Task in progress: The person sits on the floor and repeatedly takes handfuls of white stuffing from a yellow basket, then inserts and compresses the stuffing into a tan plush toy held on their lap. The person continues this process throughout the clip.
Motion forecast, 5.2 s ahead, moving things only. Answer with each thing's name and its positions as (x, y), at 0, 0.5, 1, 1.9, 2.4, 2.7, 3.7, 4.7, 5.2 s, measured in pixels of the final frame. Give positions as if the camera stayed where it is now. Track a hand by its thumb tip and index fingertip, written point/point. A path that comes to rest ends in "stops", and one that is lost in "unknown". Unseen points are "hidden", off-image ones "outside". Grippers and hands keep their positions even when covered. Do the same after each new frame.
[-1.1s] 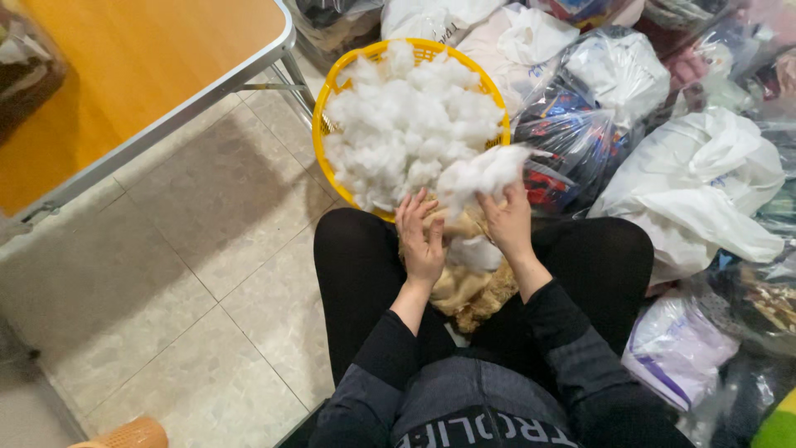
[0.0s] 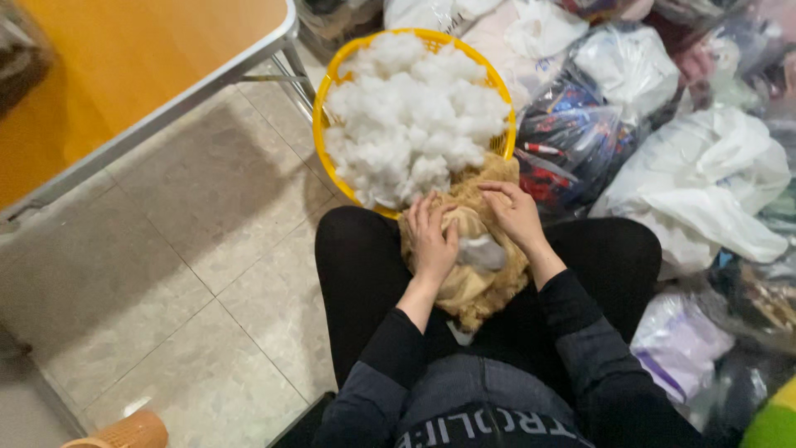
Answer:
tan plush toy: (470, 249) (468, 238) (474, 235) (490, 237) (488, 237) (487, 237) (485, 235) (474, 232) (480, 230)
clump of white stuffing: (480, 253) (485, 251) (481, 249) (490, 245) (488, 251) (488, 243) (470, 233) (416, 118) hidden
left hand: (455, 221)/(452, 207) (476, 263)/(473, 242) (460, 241)/(454, 239) (456, 242)/(466, 238) (473, 245)/(473, 245) (482, 270)/(463, 248) (452, 230)/(453, 227) (429, 137)/(403, 122) (443, 95)/(406, 83)
right hand: (487, 195)/(483, 187) (487, 272)/(490, 244) (492, 259)/(498, 247) (508, 248)/(504, 245) (491, 261)/(486, 248) (499, 254)/(491, 246) (499, 260)/(499, 254) (481, 256)/(486, 240) (482, 256)/(484, 234)

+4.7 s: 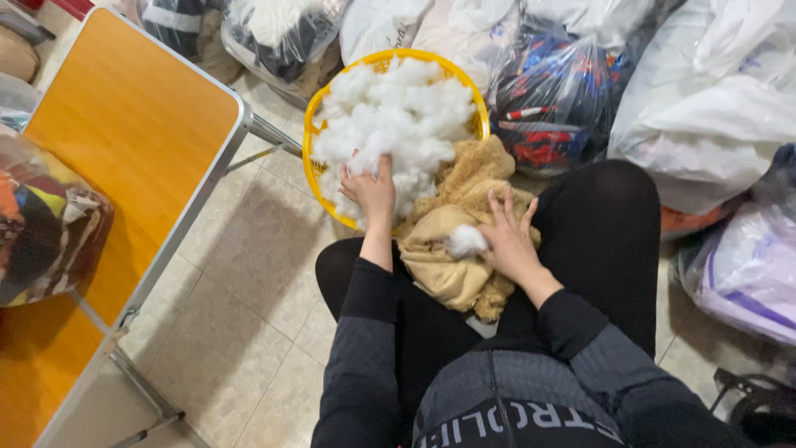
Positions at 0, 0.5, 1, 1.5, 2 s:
left hand: (389, 159)/(366, 153) (396, 113)/(362, 116) (407, 134)/(402, 127) (469, 257)/(459, 227) (456, 255)/(463, 237)

